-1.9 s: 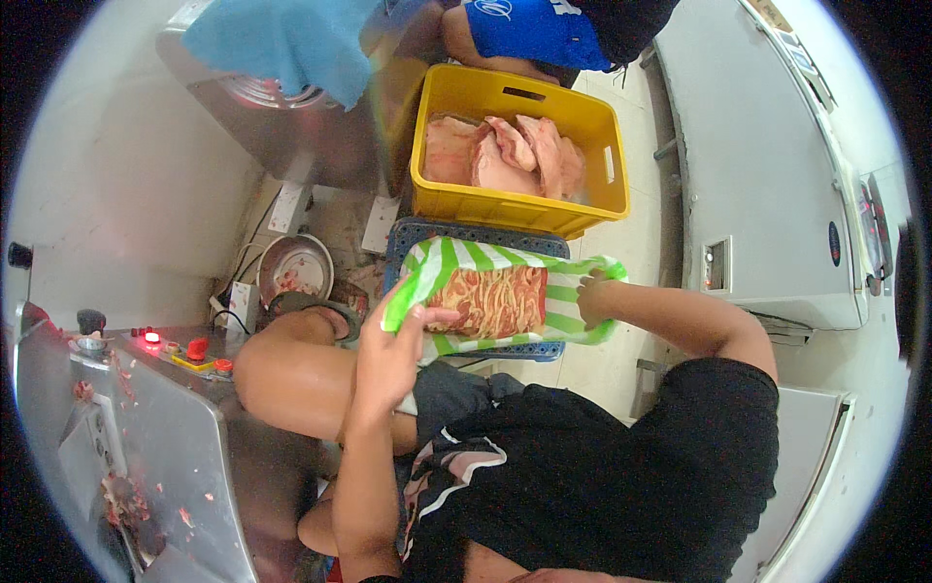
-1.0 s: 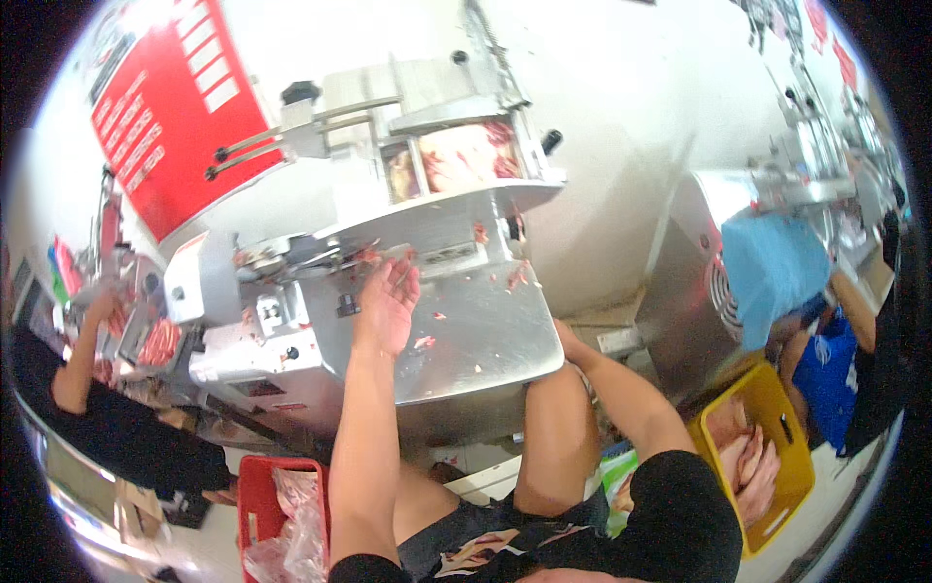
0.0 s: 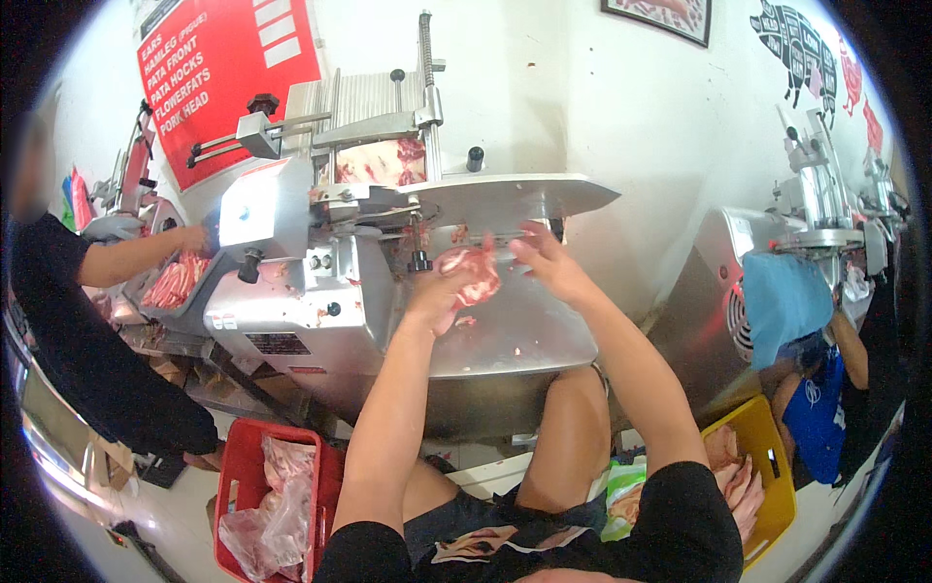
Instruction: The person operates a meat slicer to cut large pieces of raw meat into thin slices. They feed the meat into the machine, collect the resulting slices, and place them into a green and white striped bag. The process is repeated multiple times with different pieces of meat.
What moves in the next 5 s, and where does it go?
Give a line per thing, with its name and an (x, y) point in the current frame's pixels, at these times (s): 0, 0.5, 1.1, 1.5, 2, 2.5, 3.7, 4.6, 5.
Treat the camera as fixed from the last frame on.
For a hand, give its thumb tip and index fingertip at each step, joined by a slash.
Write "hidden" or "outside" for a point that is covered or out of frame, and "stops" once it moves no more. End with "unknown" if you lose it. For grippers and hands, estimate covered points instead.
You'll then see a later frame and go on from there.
stack of thin meat slices: (470, 274) (464, 300) (478, 290) (477, 288) (465, 293) (508, 279) (491, 286) (482, 290) (492, 287)
left hand: (470, 267)/(470, 254) (448, 268)/(446, 262) (435, 247)/(441, 239) (450, 275)/(444, 269) (437, 210)/(447, 210) (518, 265)/(512, 257) (463, 243)/(456, 236) (439, 213)/(446, 210) (466, 240)/(466, 238)
right hand: (519, 242)/(523, 230) (510, 280)/(509, 257) (499, 270)/(499, 257) (513, 267)/(516, 250) (482, 314)/(473, 282) (526, 243)/(523, 222) (505, 247)/(500, 230) (503, 287)/(494, 265) (520, 254)/(516, 235)

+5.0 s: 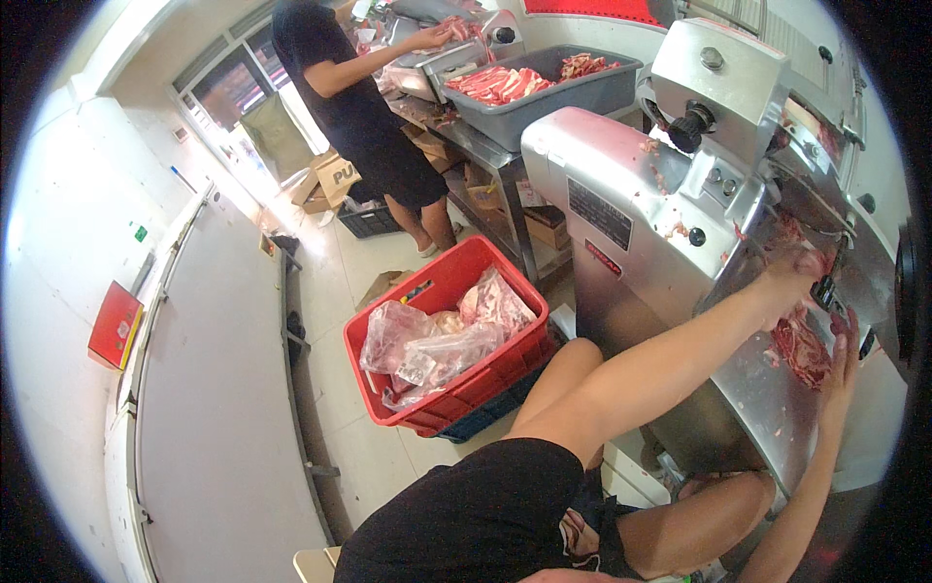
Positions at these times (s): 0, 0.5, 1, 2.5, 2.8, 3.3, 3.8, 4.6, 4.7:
left hand: (824, 287)/(823, 283) (816, 312)/(816, 294) (815, 242)/(823, 238) (813, 279)/(818, 267) (813, 329)/(819, 294) (809, 219)/(817, 226) (814, 301)/(818, 294) (803, 219)/(811, 230) (797, 222)/(806, 234)
right hand: (840, 349)/(848, 324) (844, 362)/(853, 346) (803, 367)/(816, 333) (844, 345)/(854, 326) (841, 347)/(847, 336) (812, 356)/(819, 335) (836, 340)/(845, 322) (823, 363)/(837, 349) (823, 363)/(836, 349)

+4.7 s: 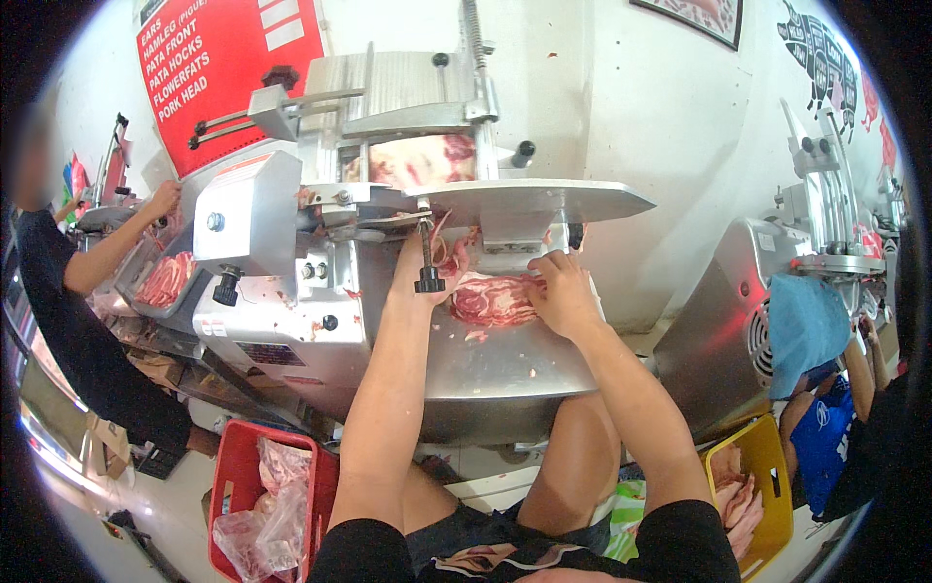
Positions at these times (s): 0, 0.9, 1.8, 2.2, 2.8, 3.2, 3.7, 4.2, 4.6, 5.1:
left hand: (430, 225)/(442, 228) (450, 265)/(440, 249) (499, 279)/(496, 261) (429, 230)/(434, 225) (422, 250)/(431, 238) (465, 281)/(451, 264) (425, 222)/(436, 217) (477, 269)/(476, 252) (452, 264)/(440, 251) (426, 229)/(436, 223)
right hand: (535, 290)/(538, 270) (542, 277)/(540, 251) (517, 267)/(519, 249) (528, 287)/(527, 262) (523, 277)/(526, 257) (535, 278)/(538, 258) (517, 292)/(516, 270) (513, 277)/(516, 254) (538, 278)/(548, 250) (536, 285)/(539, 257)

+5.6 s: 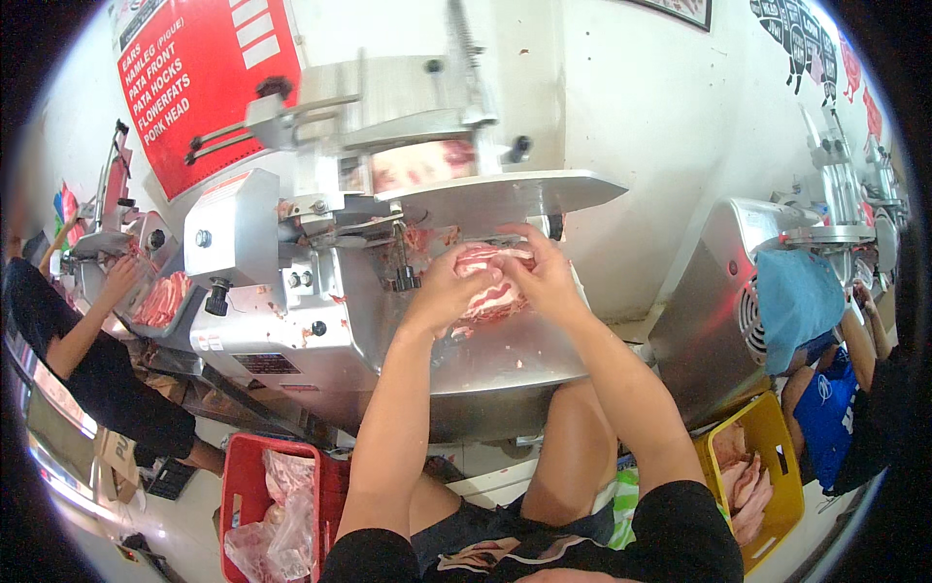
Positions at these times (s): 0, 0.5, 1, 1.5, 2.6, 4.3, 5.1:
stack of thin meat slices: (489, 289) (470, 291) (474, 290) (478, 290) (497, 288) (477, 303) (479, 303)
left hand: (488, 275)/(481, 256) (401, 225)/(409, 220) (403, 247)/(412, 236) (432, 267)/(422, 254) (485, 271)/(476, 251) (452, 283)/(434, 275) (461, 279)/(450, 268)
right hand: (499, 262)/(500, 238) (504, 278)/(503, 258) (507, 270)/(508, 250) (520, 271)/(517, 241) (516, 263)/(518, 246) (588, 379)/(583, 374) (579, 370)/(578, 369)

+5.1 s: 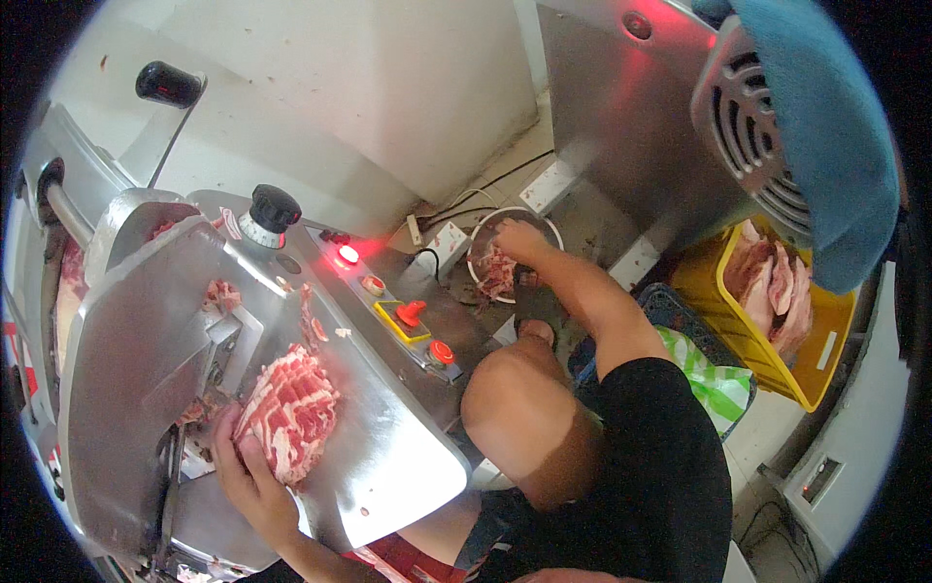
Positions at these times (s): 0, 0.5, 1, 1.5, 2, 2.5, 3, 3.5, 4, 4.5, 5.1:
green and white striped plastic bag: (708, 379) (708, 379) (708, 379) (708, 379) (708, 379) (708, 379) (708, 379) (708, 379) (665, 389) (692, 426) (692, 429)
stack of thin meat slices: (290, 414) (283, 437) (270, 491) (274, 470) (287, 441) (306, 394) (519, 410) (777, 455) (697, 410) (634, 369) (653, 384)
left hand: (243, 440)/(232, 416) (239, 453)/(234, 422) (239, 470)/(227, 448) (241, 458)/(228, 433) (257, 451)/(237, 417) (285, 421)/(260, 395) (504, 444)/(448, 391) (623, 396)/(618, 317) (648, 338)/(648, 311) (657, 452)/(678, 345) (648, 470)/(688, 372)
right hand: (503, 248)/(501, 246) (485, 288)/(481, 277) (485, 308)/(475, 299) (496, 318)/(497, 303) (482, 326)/(475, 319) (418, 423)/(392, 331) (535, 416)/(526, 370) (753, 475)/(797, 431) (680, 438)/(693, 393) (638, 363)/(675, 348) (639, 370)/(647, 361)

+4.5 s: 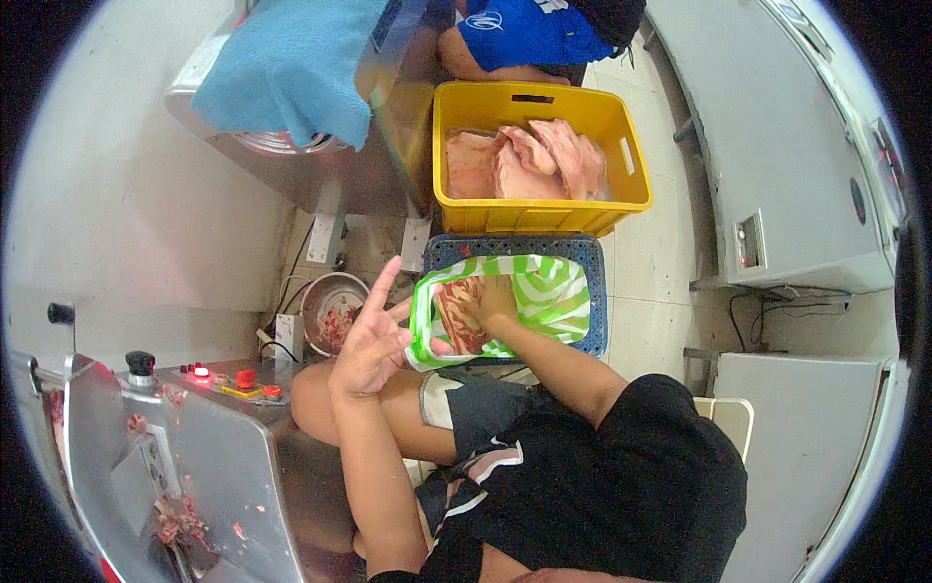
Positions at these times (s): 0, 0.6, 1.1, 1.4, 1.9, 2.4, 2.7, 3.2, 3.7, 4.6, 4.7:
stack of thin meat slices: (462, 310) (471, 307) (480, 313) (488, 311) (489, 306) stops
left hand: (414, 336)/(400, 261) (415, 353)/(422, 270) (415, 350)/(423, 268) (412, 349)/(424, 268) (413, 349)/(427, 268) (412, 345)/(430, 268) (414, 346)/(430, 270) (412, 342)/(427, 268) (414, 345)/(430, 270) (423, 352)/(442, 275) (421, 359)/(441, 277)
right hand: (459, 304)/(483, 271) (445, 305)/(454, 296) (486, 318)/(499, 295) (498, 324)/(518, 295) (479, 330)/(507, 291) (506, 315)/(550, 281) (505, 322)/(530, 282) (506, 312)/(534, 272) (503, 312)/(535, 275) (476, 322)/(482, 281) (470, 325)/(478, 284)

